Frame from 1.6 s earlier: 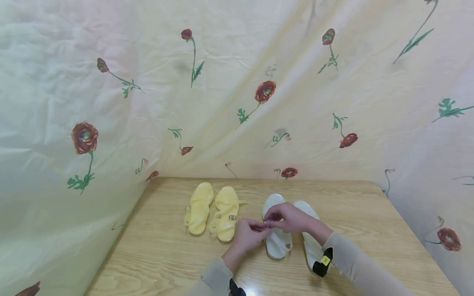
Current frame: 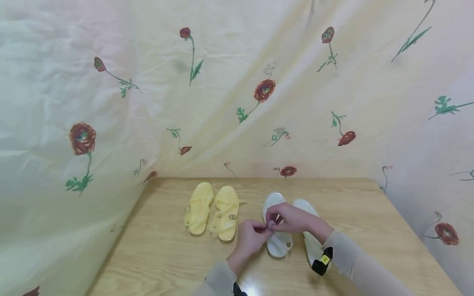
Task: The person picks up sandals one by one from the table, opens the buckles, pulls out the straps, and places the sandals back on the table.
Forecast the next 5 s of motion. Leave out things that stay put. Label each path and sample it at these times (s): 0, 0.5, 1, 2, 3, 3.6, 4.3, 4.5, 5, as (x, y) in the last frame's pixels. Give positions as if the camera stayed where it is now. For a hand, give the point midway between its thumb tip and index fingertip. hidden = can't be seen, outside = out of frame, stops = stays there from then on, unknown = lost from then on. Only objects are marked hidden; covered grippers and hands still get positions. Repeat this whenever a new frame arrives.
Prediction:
left hand: (279, 230) (280, 229) (280, 230) (278, 229) (278, 229) (279, 230) (277, 228) (270, 232) (280, 224)

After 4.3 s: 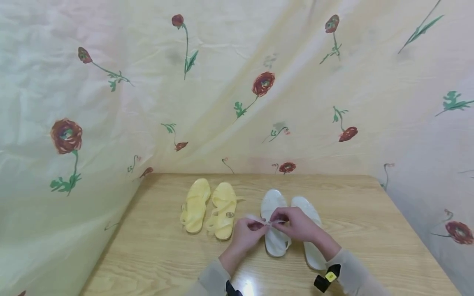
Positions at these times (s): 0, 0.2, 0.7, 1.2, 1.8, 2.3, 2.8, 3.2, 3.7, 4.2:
right hand: (279, 225) (280, 225) (277, 223) (277, 223) (285, 218) (278, 221) (280, 220) (277, 222) stops

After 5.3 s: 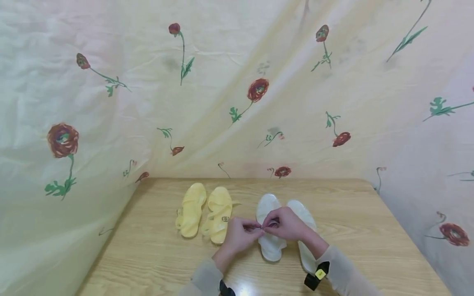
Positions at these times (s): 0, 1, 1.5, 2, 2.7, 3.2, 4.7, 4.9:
left hand: (270, 230) (271, 229) (270, 229) (269, 230) (271, 230) (269, 230) (268, 220) (270, 222)
right hand: (271, 230) (272, 227) (272, 229) (271, 232) (272, 230) (275, 231) (290, 219) (284, 228)

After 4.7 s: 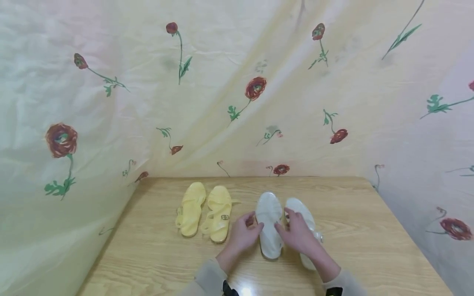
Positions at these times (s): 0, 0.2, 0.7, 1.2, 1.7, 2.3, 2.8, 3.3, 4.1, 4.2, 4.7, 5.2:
white sandal: (270, 225) (270, 225) (257, 210) stops
white sandal: (304, 233) (304, 233) (304, 233) (304, 233) (306, 233) (292, 227) (280, 232) stops
left hand: (267, 218) (269, 220) (261, 209) (260, 202) (300, 221) (306, 229) (294, 229) (298, 233) (300, 238) stops
right hand: (288, 216) (283, 225) (267, 211) (277, 201) (321, 219) (310, 230) (300, 237) stops

